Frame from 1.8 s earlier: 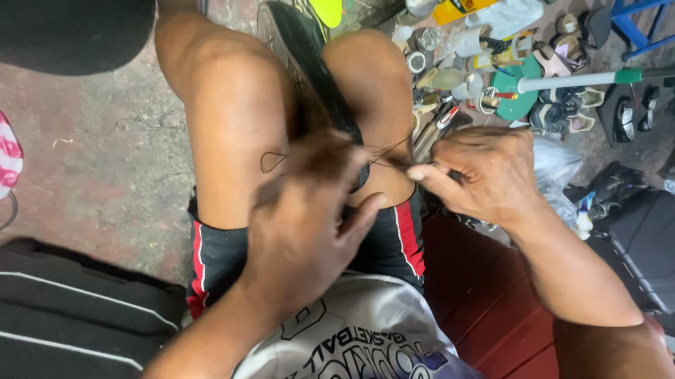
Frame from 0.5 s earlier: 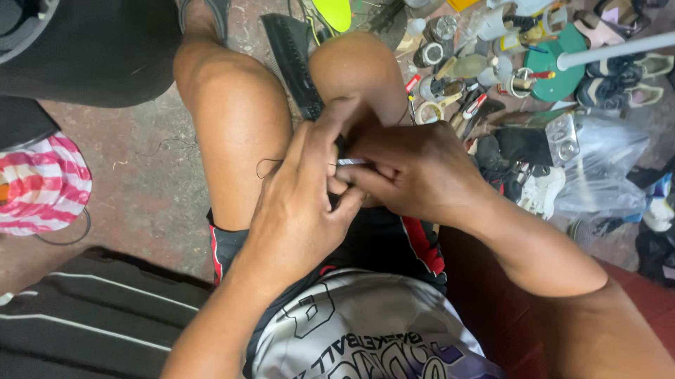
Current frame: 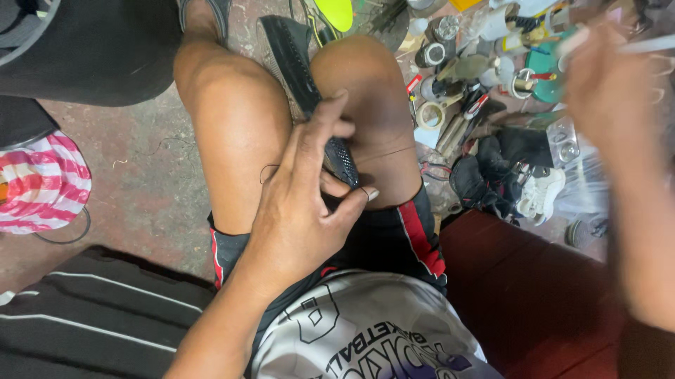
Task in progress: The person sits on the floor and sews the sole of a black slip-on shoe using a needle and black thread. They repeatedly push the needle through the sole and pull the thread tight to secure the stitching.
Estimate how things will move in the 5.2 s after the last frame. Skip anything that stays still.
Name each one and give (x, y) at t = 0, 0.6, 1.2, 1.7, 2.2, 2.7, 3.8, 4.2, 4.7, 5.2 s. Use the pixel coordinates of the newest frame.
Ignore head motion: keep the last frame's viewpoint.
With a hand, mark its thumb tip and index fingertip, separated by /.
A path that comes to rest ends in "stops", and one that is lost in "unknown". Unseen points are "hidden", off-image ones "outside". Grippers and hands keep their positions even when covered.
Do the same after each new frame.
black slip-on shoe with brown sole: (311, 101) (313, 112) (310, 106) (310, 106) (308, 111) (285, 107) (326, 112) (330, 118) (321, 116) (320, 114)
brass-handled sewing awl needle: (460, 121) (403, 169) (398, 161) (394, 161) (382, 162) (374, 164) (394, 175) (403, 180) (384, 177) (371, 182)
black thread: (385, 151) (377, 170) (265, 159) (310, 169) (245, 181) hidden (412, 107) (411, 110) (409, 112) (302, 134)
left hand: (368, 194)/(334, 91) (322, 193)/(308, 147) (318, 177)/(310, 174) (268, 167)/(278, 168) (194, 175)/(176, 207) (315, 183)/(289, 152) (344, 181)/(316, 189) (364, 200)/(321, 187) (360, 214)/(324, 186) (362, 205)/(328, 177)
right hand: (544, 91)/(547, 68) (367, 193)/(365, 141) (357, 183)/(363, 139) (354, 183)/(361, 139) (346, 180)/(356, 139) (352, 202)/(351, 121) (392, 154)/(392, 170) (389, 137)/(389, 149) (355, 172)/(354, 158) (413, 191)/(403, 167)

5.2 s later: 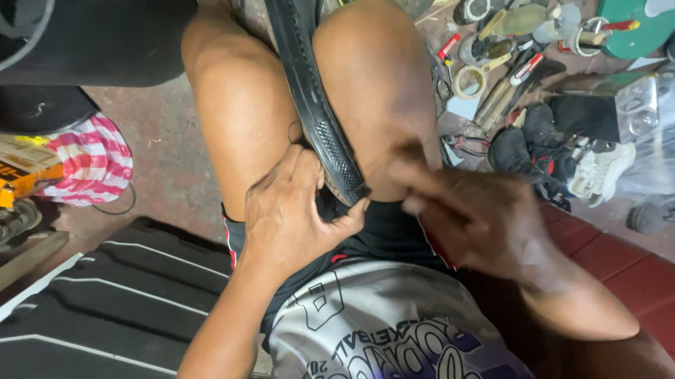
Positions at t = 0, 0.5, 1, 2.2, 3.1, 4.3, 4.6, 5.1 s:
black slip-on shoe with brown sole: (313, 105) (311, 104) (310, 98) (291, 97) (276, 122) (309, 108) (295, 108) (299, 103)
brass-handled sewing awl needle: (369, 179) (356, 183) (367, 178) (389, 165) (412, 157) (370, 173) (403, 167) (440, 171)
black thread: (295, 128) (404, 147) (404, 147) hidden (215, 185) (249, 179) (261, 176) (255, 184)
left hand: (363, 202)/(323, 173) (360, 197)/(320, 169) (359, 199)/(322, 161) (339, 198)/(312, 163) (294, 211)/(288, 205) (332, 182)/(318, 175) (345, 193)/(311, 170) (361, 202)/(328, 163)
right hand: (417, 189)/(403, 163) (391, 194)/(365, 172) (400, 195)/(372, 174) (376, 170)/(378, 167) (390, 160)/(396, 159) (363, 184)/(394, 173) (381, 176)/(428, 165) (413, 172)/(451, 178)

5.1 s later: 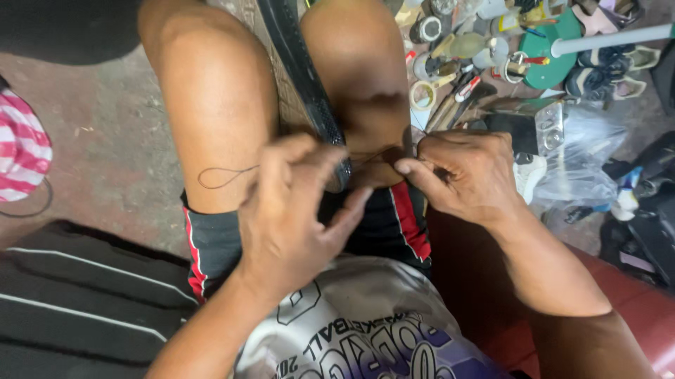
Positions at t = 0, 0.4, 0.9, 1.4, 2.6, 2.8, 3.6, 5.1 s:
black slip-on shoe with brown sole: (306, 86) (315, 81) (309, 87) (314, 102) (308, 80) (309, 81) (297, 82) (322, 83)
brass-handled sewing awl needle: (424, 164) (382, 163) hidden hidden (382, 173) (373, 170) (369, 171) hidden
black thread: (232, 175) (234, 175) (228, 191) (239, 198) (234, 182) (395, 118) (239, 175) (385, 118)
left hand: (360, 190)/(336, 149) (370, 176)/(365, 166) (341, 205)/(349, 173) (357, 214)/(361, 128) (315, 196)/(299, 175) (285, 188)/(281, 199) (177, 194)/(150, 181) (325, 172)/(304, 196)
right hand: (400, 165)/(432, 171) (389, 167)/(422, 164) (446, 247)/(451, 236) (358, 204)/(365, 197) (351, 205)/(354, 148) (335, 190)/(344, 145) (328, 193)/(339, 142) (339, 190)/(344, 125)

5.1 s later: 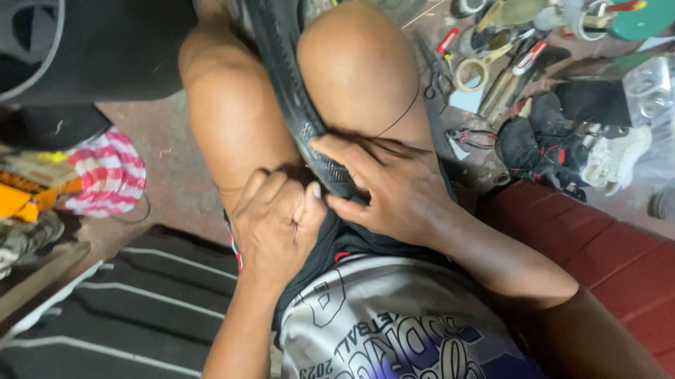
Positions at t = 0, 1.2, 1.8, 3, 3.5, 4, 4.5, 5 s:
black slip-on shoe with brown sole: (298, 103) (284, 110) (292, 99) (288, 97) (287, 95) (270, 118) (272, 119) (292, 107)
brass-handled sewing awl needle: hidden hidden (341, 179) (346, 175) (366, 163) (388, 155) (386, 158) (353, 161)
black thread: (399, 118) (387, 123) (222, 184) (222, 184) (222, 184) (215, 183) (249, 179) (334, 161)
left hand: (315, 184)/(296, 208) (318, 207)/(281, 214) (347, 200)/(307, 173) (336, 188)/(304, 158) (336, 186)/(305, 153) (305, 198)/(285, 188) (299, 171)/(295, 163) (321, 172)/(305, 158)
right hand: (332, 200)/(321, 140) (345, 176)/(355, 187) (385, 189)/(354, 166) (379, 173)/(347, 159) (360, 169)/(355, 162) (374, 159)/(377, 156) (372, 160)/(376, 158) (366, 166)/(369, 160)

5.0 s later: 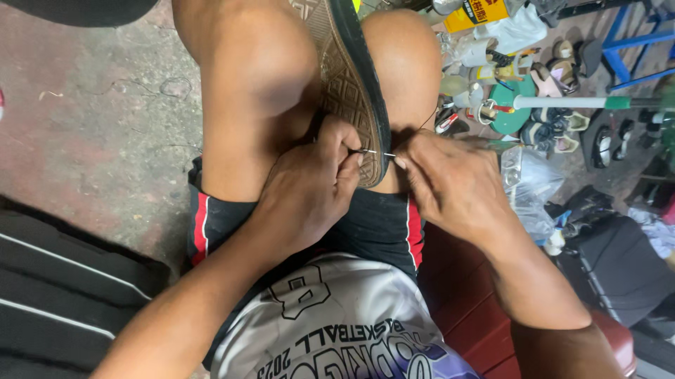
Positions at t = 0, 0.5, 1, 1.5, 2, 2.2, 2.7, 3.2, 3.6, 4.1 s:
brass-handled sewing awl needle: (390, 155) (407, 159) (465, 173) (465, 178) (465, 184) (384, 168) (413, 169) (444, 169) (407, 172) (409, 171)
black thread: (361, 152) (284, 153) (394, 161) (417, 153) (389, 183) (435, 125) (402, 142) (401, 157) (364, 160) (346, 172)
left hand: (359, 159)/(347, 140) (368, 158)/(352, 141) (391, 178)/(363, 125) (410, 173)/(415, 164) (394, 190)/(419, 128) (402, 193)/(418, 107) (405, 193)/(403, 94) (356, 173)/(361, 143) (360, 169)/(351, 162) (344, 180)/(342, 172)
right hand: (403, 162)/(408, 157) (388, 165)/(424, 157) (434, 163)/(466, 170) (413, 189)/(434, 169) (423, 194)/(427, 185) (399, 172)/(405, 159) (516, 130)/(522, 113) (422, 183)/(425, 138) (367, 184)/(387, 140) (364, 183)/(385, 139)

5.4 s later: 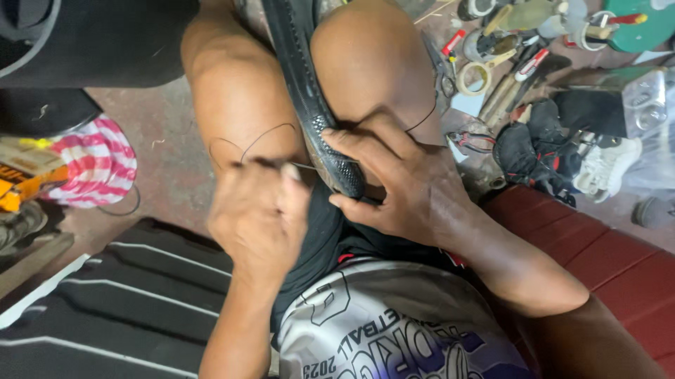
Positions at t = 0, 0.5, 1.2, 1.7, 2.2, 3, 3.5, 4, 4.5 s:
black slip-on shoe with brown sole: (310, 105) (306, 104) (310, 104) (304, 99) (307, 91) (300, 91) (298, 86) (292, 90) (280, 113)
brass-handled sewing awl needle: hidden (409, 166) hidden hidden (356, 169) (353, 161) (354, 157) (360, 157) (386, 150)
black thread: (264, 137) (224, 156) (262, 186) (275, 182) (219, 174) stops
left hand: (296, 166)/(284, 193) (327, 185)/(308, 175) (173, 204)/(188, 214) (254, 198)/(225, 186) (342, 179)/(307, 151) (340, 179)/(316, 150) (335, 180)/(310, 149) (332, 177)/(309, 153) (307, 188)/(290, 178)
right hand: (337, 205)/(331, 136) (377, 175)/(387, 172) (378, 152)/(377, 176) (411, 165)/(387, 144) (396, 181)/(366, 154) (380, 176)/(365, 158) (371, 163)/(358, 153) (363, 161)/(355, 155) (371, 154)/(386, 154)

